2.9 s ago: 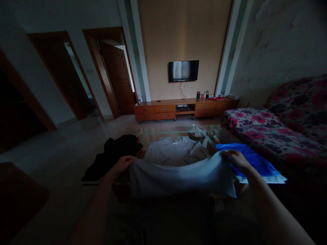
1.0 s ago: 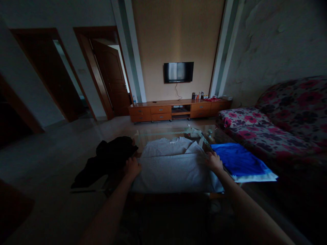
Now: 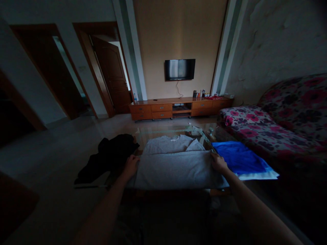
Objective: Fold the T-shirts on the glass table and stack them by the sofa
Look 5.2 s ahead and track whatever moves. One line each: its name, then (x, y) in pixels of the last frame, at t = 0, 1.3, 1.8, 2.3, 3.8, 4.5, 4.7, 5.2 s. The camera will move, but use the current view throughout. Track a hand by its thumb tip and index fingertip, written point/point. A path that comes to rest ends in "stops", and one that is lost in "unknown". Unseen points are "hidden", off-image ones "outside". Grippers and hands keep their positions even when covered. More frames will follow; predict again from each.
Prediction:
left hand: (135, 165)/(140, 161) (135, 165)/(130, 164) (134, 162)/(134, 162) (133, 179)/(125, 180) (152, 171)/(148, 160) (162, 164)/(159, 159) (169, 165)/(168, 157) (142, 162)/(139, 155)
right hand: (214, 161)/(211, 154) (196, 166)/(199, 156) (196, 165)/(199, 157) (196, 165)/(199, 156) (194, 165)/(196, 157) (179, 160)/(183, 155) (166, 162)/(167, 156) (199, 155)/(203, 150)

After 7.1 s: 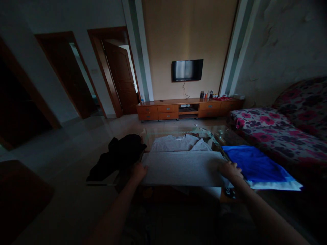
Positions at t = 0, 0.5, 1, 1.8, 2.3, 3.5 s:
left hand: (146, 167)/(142, 167) (144, 167)/(144, 168) (144, 168)/(139, 170) (155, 169)/(155, 161) (154, 156)/(154, 158) (153, 140)/(154, 137)
right hand: (220, 166)/(229, 165) (223, 165)/(227, 169) (222, 165)/(227, 168) (203, 169)/(204, 159) (205, 155)/(207, 152) (198, 136)/(199, 136)

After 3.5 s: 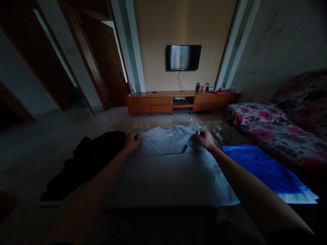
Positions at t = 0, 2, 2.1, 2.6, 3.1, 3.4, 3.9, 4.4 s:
gray T-shirt: (171, 167) (171, 181) stops
left hand: (139, 139)/(141, 135) (126, 175)/(134, 172) (124, 177)/(132, 174) (152, 168)/(154, 163) (163, 165)/(163, 160) (169, 171)/(168, 156) (157, 163)/(153, 154) (144, 163)/(138, 153)
right hand: (195, 135)/(195, 134) (212, 172)/(204, 166) (214, 171)/(206, 169) (190, 166)/(187, 159) (174, 163)/(177, 159) (164, 159)/(166, 152) (179, 162)/(181, 153) (190, 160)/(191, 152)

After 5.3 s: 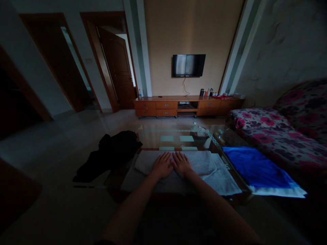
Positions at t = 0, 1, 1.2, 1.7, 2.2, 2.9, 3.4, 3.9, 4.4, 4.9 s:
gray T-shirt: (179, 171) (179, 171) (179, 171) (179, 171) (179, 171) (179, 168) (178, 164) stops
left hand: (174, 165)/(172, 155) (147, 159)/(143, 151) (145, 158)/(140, 151) (160, 170)/(159, 159) (147, 165)/(145, 156) (154, 167)/(154, 159) (173, 170)/(173, 160) (162, 170)/(163, 161) (145, 166)/(144, 156) (143, 163)/(138, 156)
right hand: (172, 162)/(174, 154) (202, 156)/(211, 152) (204, 156)/(214, 154) (190, 167)/(193, 157) (203, 163)/(207, 155) (202, 167)/(207, 159) (179, 166)/(182, 157) (190, 167)/(189, 160) unknown

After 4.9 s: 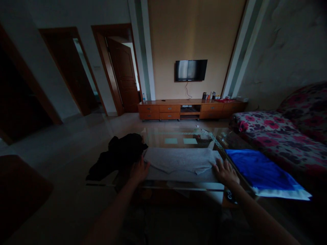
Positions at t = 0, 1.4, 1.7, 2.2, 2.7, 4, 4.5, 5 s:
gray T-shirt: (182, 165) (184, 165) (186, 165) (198, 165) (197, 165) hidden (204, 165) (200, 168)
left hand: (149, 163)/(144, 157) (152, 160)/(151, 149) (153, 159)/(154, 148) (182, 167)/(180, 145) (165, 158)/(164, 155) (168, 162)/(168, 163) (169, 163)/(170, 164) (176, 164)/(177, 163)
right hand: (215, 169)/(217, 162) (184, 168)/(183, 167) (180, 164)/(178, 164) (180, 153)/(177, 151) (178, 160)/(178, 151) unknown

